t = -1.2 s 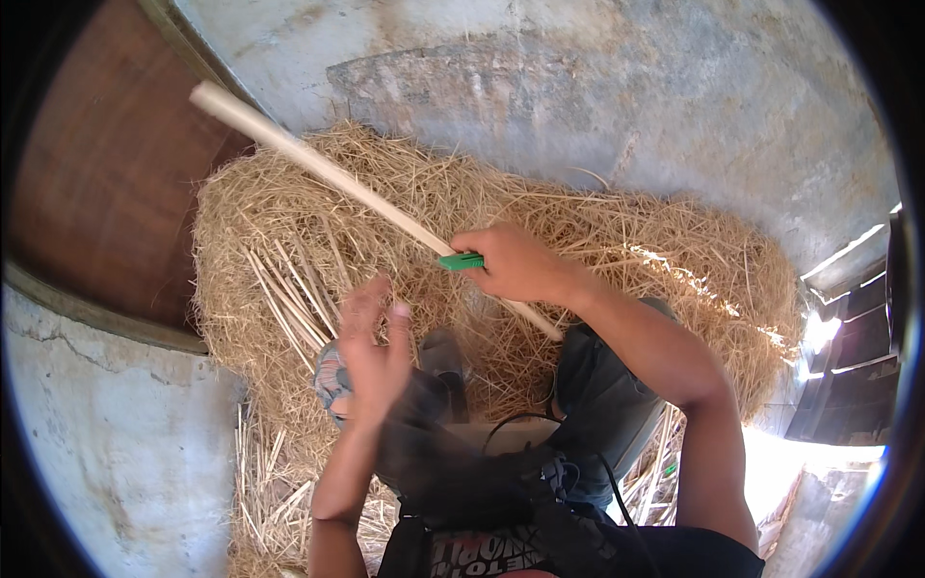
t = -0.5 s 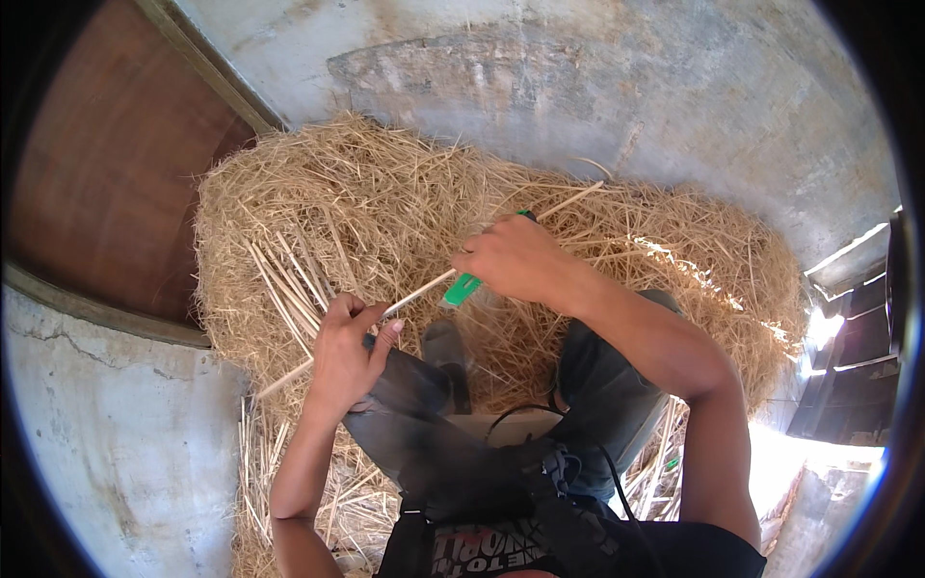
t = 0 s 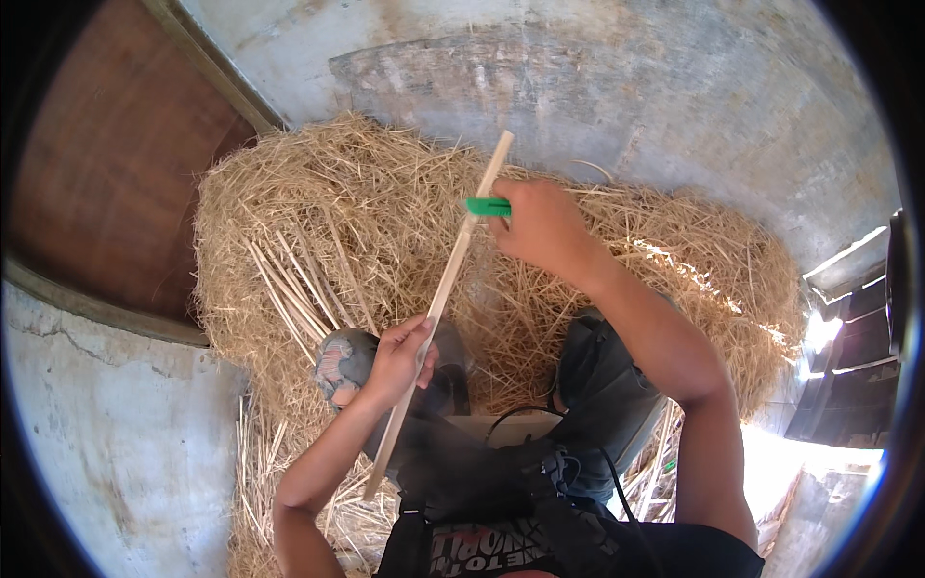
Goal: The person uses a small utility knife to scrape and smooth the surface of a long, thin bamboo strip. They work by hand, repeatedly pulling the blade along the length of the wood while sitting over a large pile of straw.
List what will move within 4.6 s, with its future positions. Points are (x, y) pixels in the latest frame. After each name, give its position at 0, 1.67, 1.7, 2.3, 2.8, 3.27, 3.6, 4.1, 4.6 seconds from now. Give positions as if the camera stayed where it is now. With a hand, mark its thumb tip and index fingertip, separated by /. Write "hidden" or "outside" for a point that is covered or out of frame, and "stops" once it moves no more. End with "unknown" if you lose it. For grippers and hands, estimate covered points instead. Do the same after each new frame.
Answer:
long bamboo strip: (437, 309) (418, 298) (417, 298) (418, 295) (426, 299) (443, 333) (419, 314) stops
green utility knife: (496, 208) (455, 209) (454, 209) (452, 230) (458, 218) (526, 153) (530, 162) (464, 231) (574, 137)
left hand: (428, 322)/(445, 316) (409, 300)/(433, 289) (406, 299)/(431, 289) (410, 304)/(427, 291) (422, 308)/(438, 295) (410, 350)/(434, 345) (410, 337)/(428, 322) (422, 331)/(435, 334) (414, 357)/(427, 340)
right hand: (496, 223)/(500, 217) (471, 213)/(478, 210) (470, 216)/(477, 212) (474, 235)/(478, 236) (475, 212)/(481, 219) (525, 163)/(534, 169) (542, 183)/(545, 183) (485, 234)/(492, 238) (584, 156)/(587, 157)

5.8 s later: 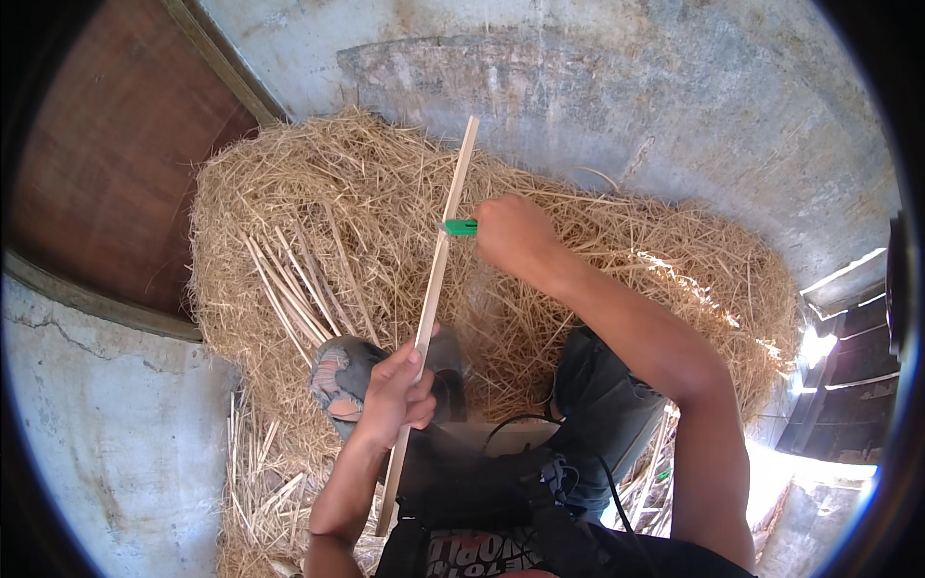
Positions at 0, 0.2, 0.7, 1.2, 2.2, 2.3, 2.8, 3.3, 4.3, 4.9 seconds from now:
long bamboo strip: (426, 321) (424, 326) (426, 349) (437, 339) (413, 318) (412, 319) (438, 338) (413, 314) (411, 306) (409, 303)
green utility knife: (467, 227) (462, 224) (579, 142) (524, 167) (458, 235) (454, 226) (565, 126) (489, 210) (570, 137) (442, 244)
left hand: (416, 351)/(435, 328) (416, 351)/(433, 329) (406, 392)/(425, 371) (424, 378)/(439, 356) (419, 287)/(434, 266) (417, 286)/(432, 265) (445, 321)/(463, 301) (411, 289)/(431, 272) (410, 312)/(418, 287) (407, 288)/(430, 275)
right hand: (489, 238)/(492, 237) (479, 219)/(490, 224) (582, 158)/(586, 157) (477, 175)/(501, 189) (469, 234)/(476, 238) (464, 223)/(474, 229) (570, 143)/(575, 148) (484, 220)/(491, 219) (582, 150)/(583, 151) (463, 241)/(467, 245)

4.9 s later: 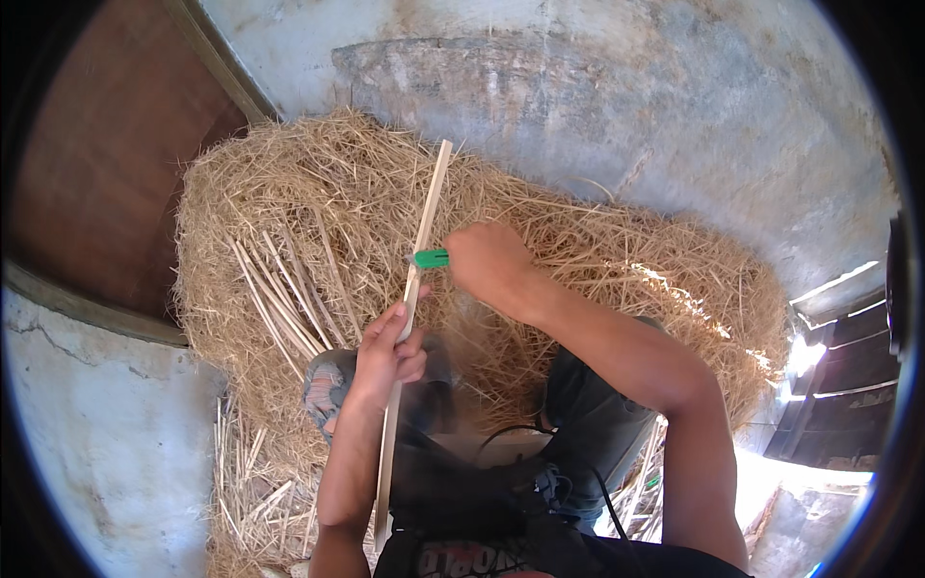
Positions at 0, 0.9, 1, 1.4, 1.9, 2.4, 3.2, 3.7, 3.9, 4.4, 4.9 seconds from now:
long bamboo strip: (405, 321) (425, 328) (422, 325) (411, 332) (420, 332) (407, 332) (416, 320) (423, 333) (421, 328) (411, 326) (429, 327)
green utility knife: (438, 259) (509, 197) (479, 229) (453, 232) (552, 167) (444, 275) (460, 244) (499, 164) (562, 148) (448, 255) (552, 150)
left hand: (403, 306)/(426, 291) (431, 318)/(433, 290) (429, 313)/(431, 286) (424, 317)/(418, 288) (435, 322)/(428, 289) (423, 322)/(413, 293) (415, 307)/(432, 288) (426, 325)/(439, 303) (422, 324)/(438, 300) (407, 311)/(430, 292) (424, 324)/(450, 307)
right hand: (460, 256)/(463, 259) (520, 211)/(518, 209) (495, 237)/(494, 236) (473, 235)/(478, 240) (550, 186)/(551, 179) (466, 274)/(472, 279) (482, 252)/(479, 249) (515, 174)/(517, 181) (569, 161)/(569, 163) (472, 257)/(471, 258) (564, 166)/(566, 167)

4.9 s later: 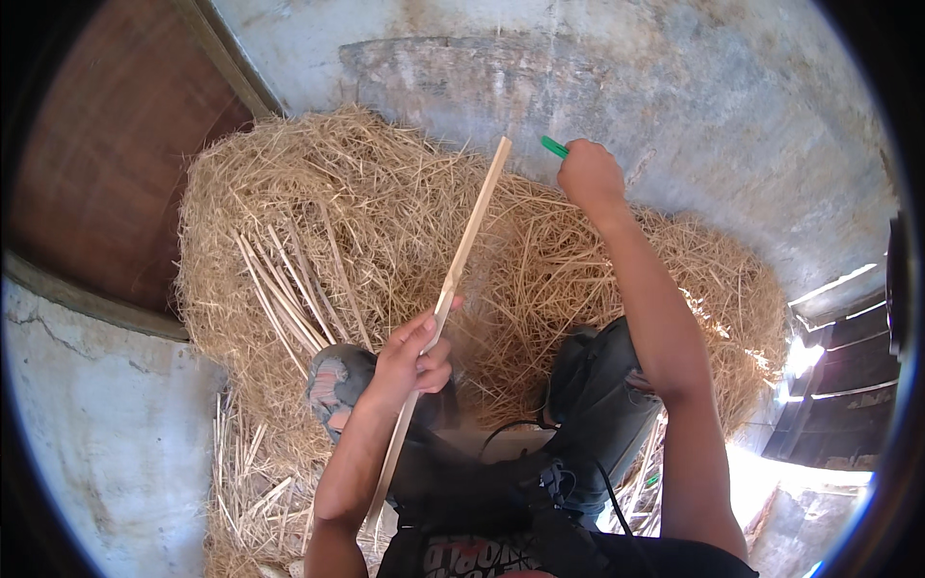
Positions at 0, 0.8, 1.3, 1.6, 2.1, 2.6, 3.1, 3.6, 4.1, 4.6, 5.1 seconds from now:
long bamboo strip: (437, 321) (423, 318) (422, 328) (423, 344) (424, 334) (412, 338) (444, 339) (426, 321) (421, 338) (424, 339) (438, 344)
green utility knife: (558, 149) (496, 209) (458, 258) (496, 185) (535, 191) (448, 270) (563, 161) (475, 233) (457, 252) (456, 290) (575, 162)
left hand: (432, 318)/(457, 302) (416, 304)/(447, 300) (417, 309)/(440, 298) (424, 322)/(446, 315) (436, 318)/(443, 311) (426, 321)/(431, 315) (449, 344)/(456, 334) (435, 325)/(454, 313) (430, 330)/(451, 334) (433, 333)/(451, 338) (448, 344)/(467, 348)
right hand: (569, 165)/(571, 166) (499, 221)/(492, 191) (479, 258)/(485, 261) (512, 191)/(515, 198) (530, 204)/(536, 199) (466, 267)/(472, 269) (574, 172)/(577, 179) (490, 242)/(489, 238) (481, 253)/(485, 256) (478, 292)/(484, 292) (582, 174)/(586, 177)

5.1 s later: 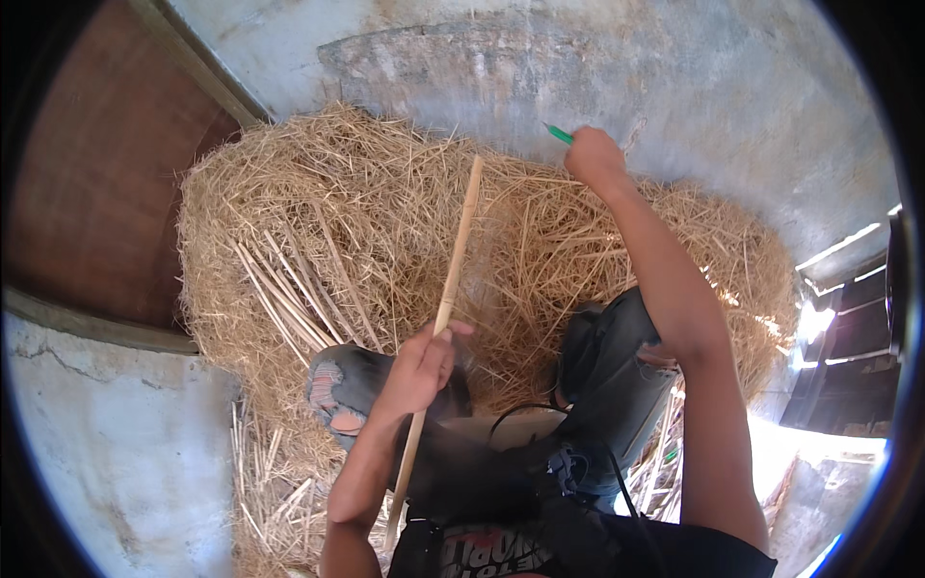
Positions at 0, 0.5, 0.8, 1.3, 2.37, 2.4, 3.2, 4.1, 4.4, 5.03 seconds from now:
long bamboo strip: (438, 332) (436, 315) (420, 314) (413, 316) (403, 318) (402, 319) (412, 312) (425, 317) stops
green utility knife: (564, 137) (495, 199) (464, 240) (459, 285) (426, 259) (425, 257) (439, 271) (565, 134) (469, 232) (465, 249)
left hand: (447, 332)/(468, 334) (441, 317)/(465, 320) (429, 310)/(453, 316) (407, 301)/(434, 308) (403, 297)/(428, 296) (403, 297)/(427, 296) (411, 297)/(436, 292) (420, 310)/(453, 309) (417, 303)/(457, 307) (427, 309)/(449, 297)
right hand: (572, 149)/(577, 151) (497, 209)/(461, 161) (480, 248)/(430, 212) (472, 287)/(425, 277) (447, 243)/(456, 249) (447, 238)/(456, 245) (461, 274)/(464, 272) (545, 148)/(547, 142) (480, 238)/(446, 210) (470, 255)/(437, 237)

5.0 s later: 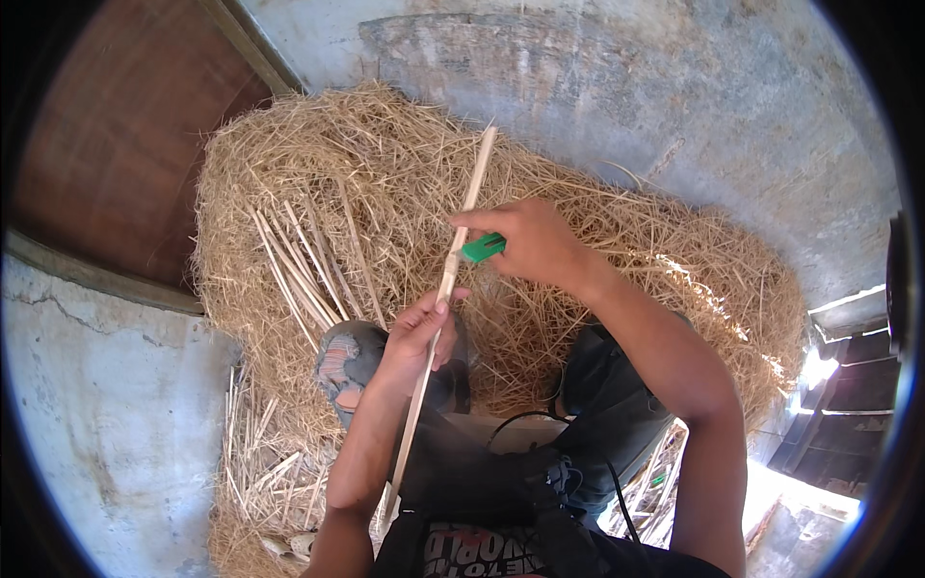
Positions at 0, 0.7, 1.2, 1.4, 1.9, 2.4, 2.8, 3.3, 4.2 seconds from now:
long bamboo strip: (441, 306) (465, 281) (437, 275) (432, 281) (473, 304) (476, 272) (464, 272) (452, 294) (483, 294)
green utility knife: (488, 246) (561, 158) (467, 245) (464, 229) (597, 109) (568, 155) (510, 196) (512, 201) (663, 134)
left hand: (442, 302)/(466, 292) (462, 318)/(470, 293) (439, 301)/(449, 277) (434, 302)/(443, 279) (459, 334)/(470, 308) (471, 320)/(470, 283) (464, 318)/(459, 282) (455, 330)/(452, 290) (466, 352)/(475, 313)
right hand: (492, 253)/(461, 230) (550, 167)/(547, 163) (489, 247)/(496, 251) (488, 224)/(495, 231) (603, 128)/(605, 133) (568, 166)/(572, 169) (531, 210)/(527, 206) (530, 205)/(530, 210) (641, 140)/(647, 136)

